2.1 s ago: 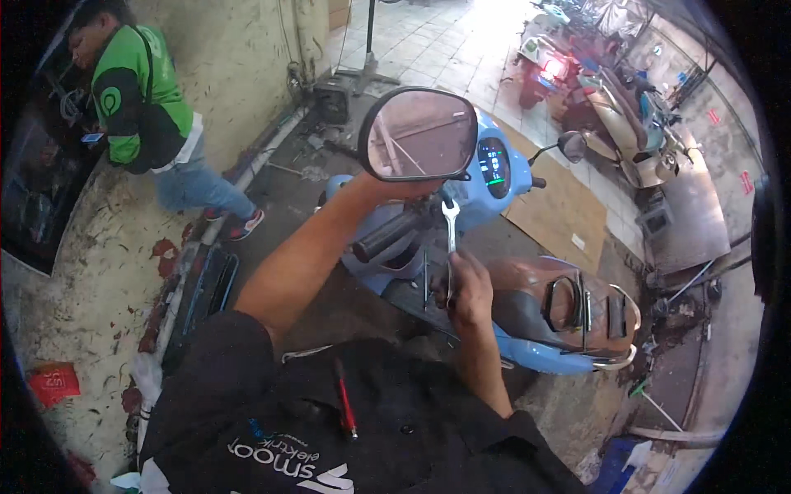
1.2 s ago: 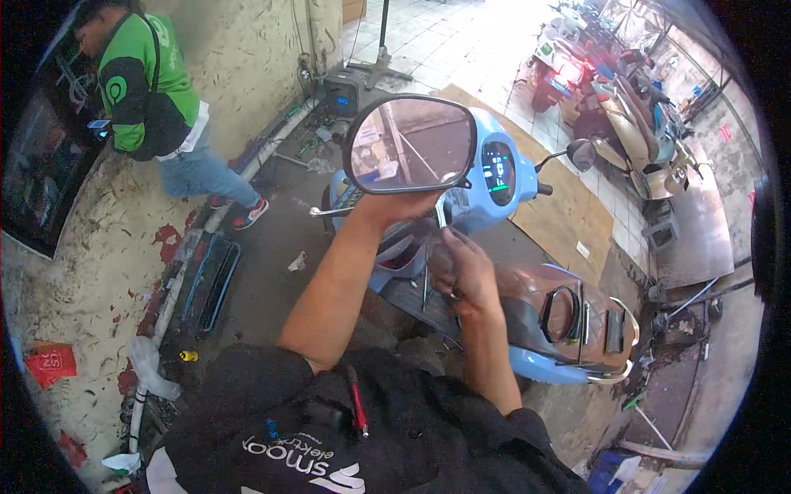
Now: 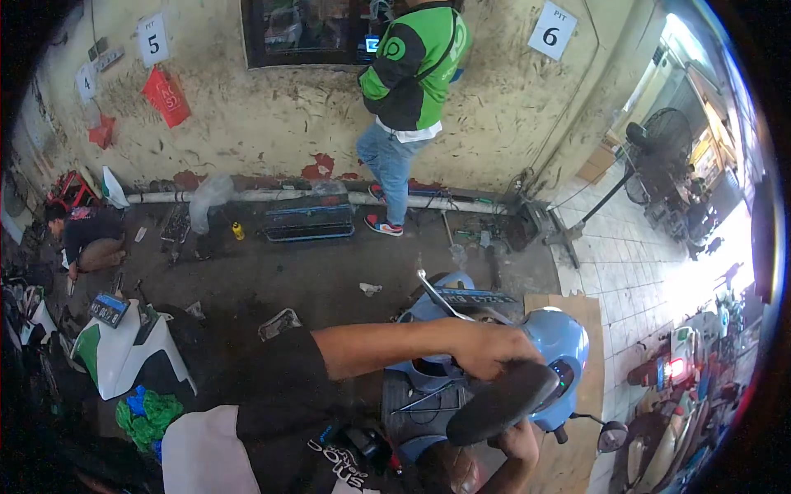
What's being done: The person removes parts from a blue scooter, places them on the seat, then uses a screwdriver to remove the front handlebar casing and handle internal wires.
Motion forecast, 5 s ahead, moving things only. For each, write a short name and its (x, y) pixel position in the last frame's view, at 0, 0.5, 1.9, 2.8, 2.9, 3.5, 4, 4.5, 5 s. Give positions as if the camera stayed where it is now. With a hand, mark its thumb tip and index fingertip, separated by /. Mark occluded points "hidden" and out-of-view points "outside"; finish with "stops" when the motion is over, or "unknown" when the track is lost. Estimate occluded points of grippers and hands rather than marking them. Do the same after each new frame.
silver wrench: (474, 431) (473, 463) outside hidden hidden hidden hidden hidden hidden
black oval rear-view mirror: (503, 403) (526, 421) stops
blue handlebar casing with display: (555, 361) (555, 361) (555, 361) (558, 395) (565, 399) (562, 394) (560, 395) (548, 401) (540, 432)
scooter handlebar assembly: (538, 364) (538, 364) (526, 383) (550, 423) hidden hidden hidden hidden (576, 412)
left hand: (503, 386)/(533, 375) (509, 388)/(547, 360) (409, 423)/(413, 401) (475, 359)/(476, 336) (472, 360)/(473, 336) (472, 344)/(474, 316) (467, 338)/(470, 319) (445, 321)/(460, 322) (460, 349)/(463, 307)
right hand: (493, 418)/(496, 402) (462, 468)/(464, 463) outside (576, 315)/(585, 313) (588, 319)/(593, 314) (604, 346)/(609, 333) (601, 342)/(604, 334) (599, 380)/(602, 372) (546, 466)/(562, 466)

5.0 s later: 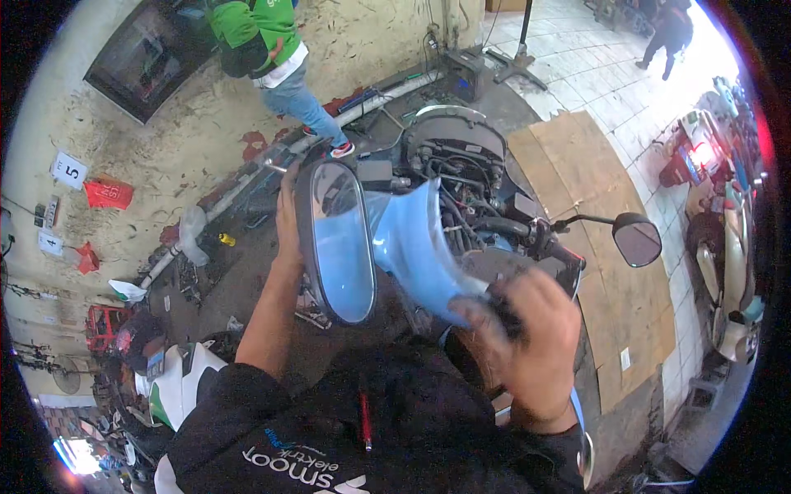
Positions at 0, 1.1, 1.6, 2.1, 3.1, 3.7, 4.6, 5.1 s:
blue handlebar casing with display: (418, 253) (427, 266) (437, 255) (441, 246) (466, 176) (500, 187) (488, 228) (512, 217)
scooter handlebar assembly: (463, 216) (463, 216) (463, 216) (463, 216) hidden (332, 189) (319, 176) (319, 176)
left hand: (343, 205)/(309, 164) (331, 205)/(300, 167) (329, 203)/(297, 165) (332, 199)/(300, 160) (351, 228)/(316, 167) (359, 225)/(333, 158) (384, 236)/(383, 220) (391, 253)/(386, 222)
right hand: (464, 309)/(505, 305) (480, 311)/(506, 317) (495, 285)/(512, 297) (514, 217)/(519, 236) (430, 98)/(462, 94) (486, 102)/(509, 122) (540, 143)/(541, 162) (543, 146)/(565, 169)

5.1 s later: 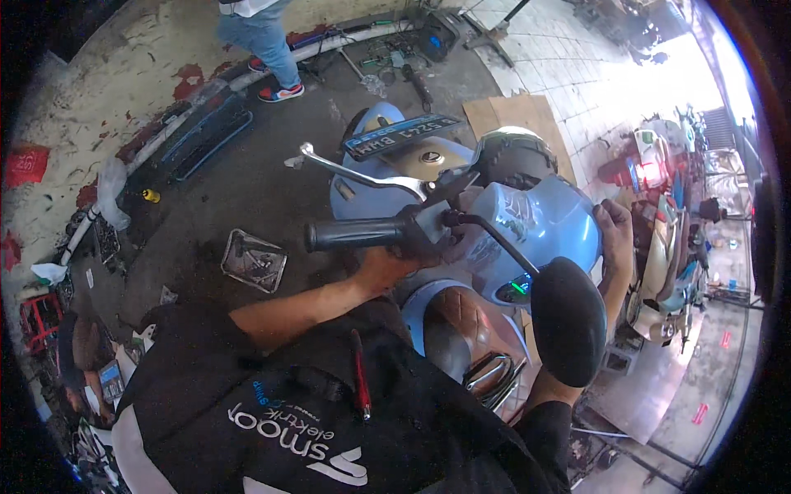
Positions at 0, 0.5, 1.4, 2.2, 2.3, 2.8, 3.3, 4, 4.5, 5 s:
blue handlebar casing with display: (534, 235) (540, 218) (524, 200) (527, 202) (529, 202) (538, 212) (544, 223) (513, 280) (494, 289) (480, 305)
left hand: (434, 264)/(423, 226) (428, 257)/(424, 226) (434, 258)/(428, 231) (437, 258)/(435, 240) (436, 259)/(433, 241) (442, 275)/(436, 249) (448, 289)/(450, 268) (459, 277)/(458, 257) (437, 298)/(436, 274) (406, 291)/(412, 264)
right hand: (595, 205)/(600, 224) (593, 180)/(604, 195) (567, 138)/(578, 153) (579, 147)/(593, 166) (585, 152)/(598, 171) (591, 170)/(603, 186) (609, 189)/(615, 198) (604, 236)/(599, 249) (578, 304)/(576, 314) (532, 343)/(541, 342)

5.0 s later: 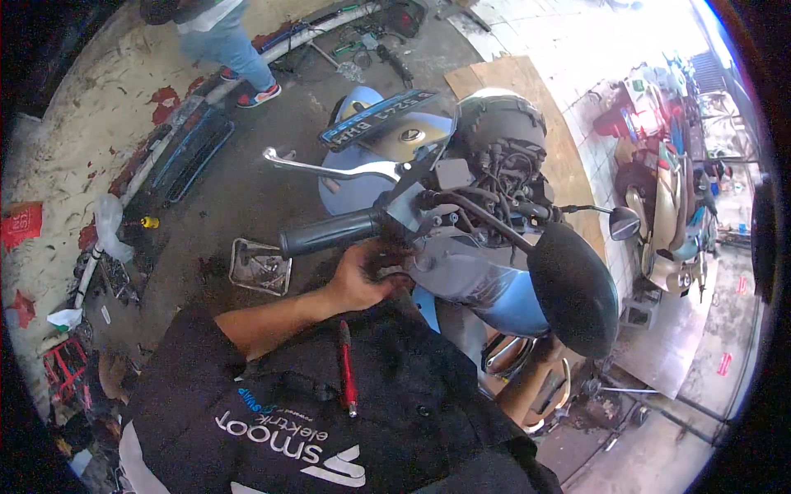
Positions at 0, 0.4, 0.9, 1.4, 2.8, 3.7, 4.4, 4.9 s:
blue handlebar casing with display: (482, 284) (471, 286) (458, 282) (458, 279) (491, 293) (486, 286) stops
black cable with white connector: hidden hidden hidden hidden hidden (527, 231) (527, 213) (519, 206)
left hand: (403, 278)/(405, 250) (390, 269)/(391, 238) (381, 264)/(378, 242) (394, 252)/(391, 243) (330, 241)/(338, 239) (498, 248)/(513, 237) (524, 201)/(525, 171) (501, 210)/(507, 196)
right hand: (545, 313)/(555, 311) (512, 325)/(532, 315) (471, 332)/(487, 320) (475, 334)/(485, 320) (493, 345)/(510, 325) (530, 231)/(531, 215) (506, 219)/(512, 215) (517, 208)/(517, 207)

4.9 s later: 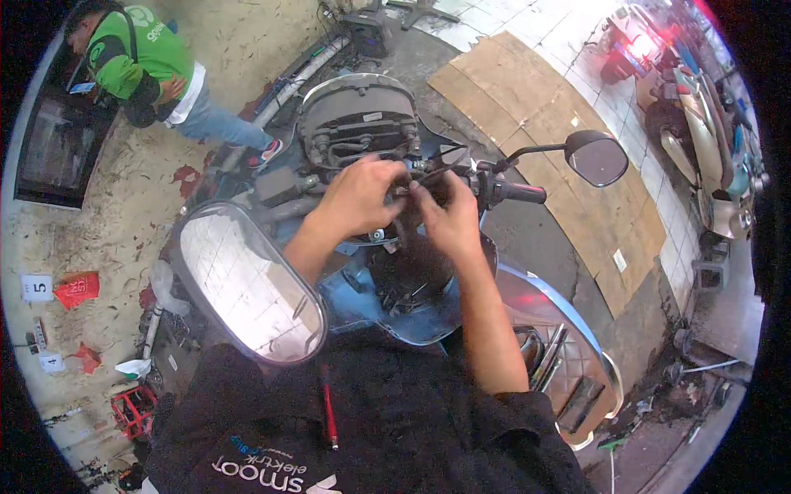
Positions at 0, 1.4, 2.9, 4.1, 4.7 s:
black cable with white connector: (412, 185) (402, 177) (400, 187) (404, 197) (535, 147)
left hand: (399, 197)/(403, 179) (392, 188)/(396, 162) (389, 202)/(388, 184) (393, 203)/(393, 185) (455, 210)/(454, 174)
right hand: (419, 187)/(428, 187) (414, 199)/(417, 193) (407, 201)/(414, 199) (420, 198)/(429, 191) (573, 163)/(554, 119)

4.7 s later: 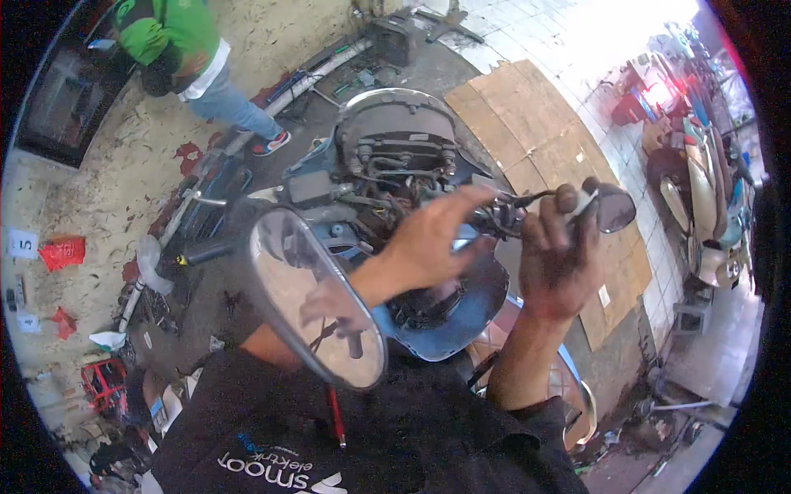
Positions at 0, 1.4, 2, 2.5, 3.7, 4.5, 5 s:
black cable with white connector: (578, 204) (419, 193) (417, 200) (456, 210) (383, 149) (430, 140) (432, 148)
scooter handlebar assembly: (398, 198) (398, 198) (398, 198) (398, 198) (409, 204) (417, 196) (414, 204)
left hand: (484, 240)/(489, 206) (440, 257)/(450, 245) (428, 268)/(442, 257) (427, 265)/(439, 250) (349, 166)/(349, 161) (400, 162)/(397, 151) (409, 164)/(404, 153)
right hand: (603, 221)/(594, 179) (395, 197)/(404, 185) (410, 199)/(408, 180) (462, 213)/(471, 203) (476, 191)/(466, 192) (496, 191)/(491, 187) (526, 214)/(519, 198)

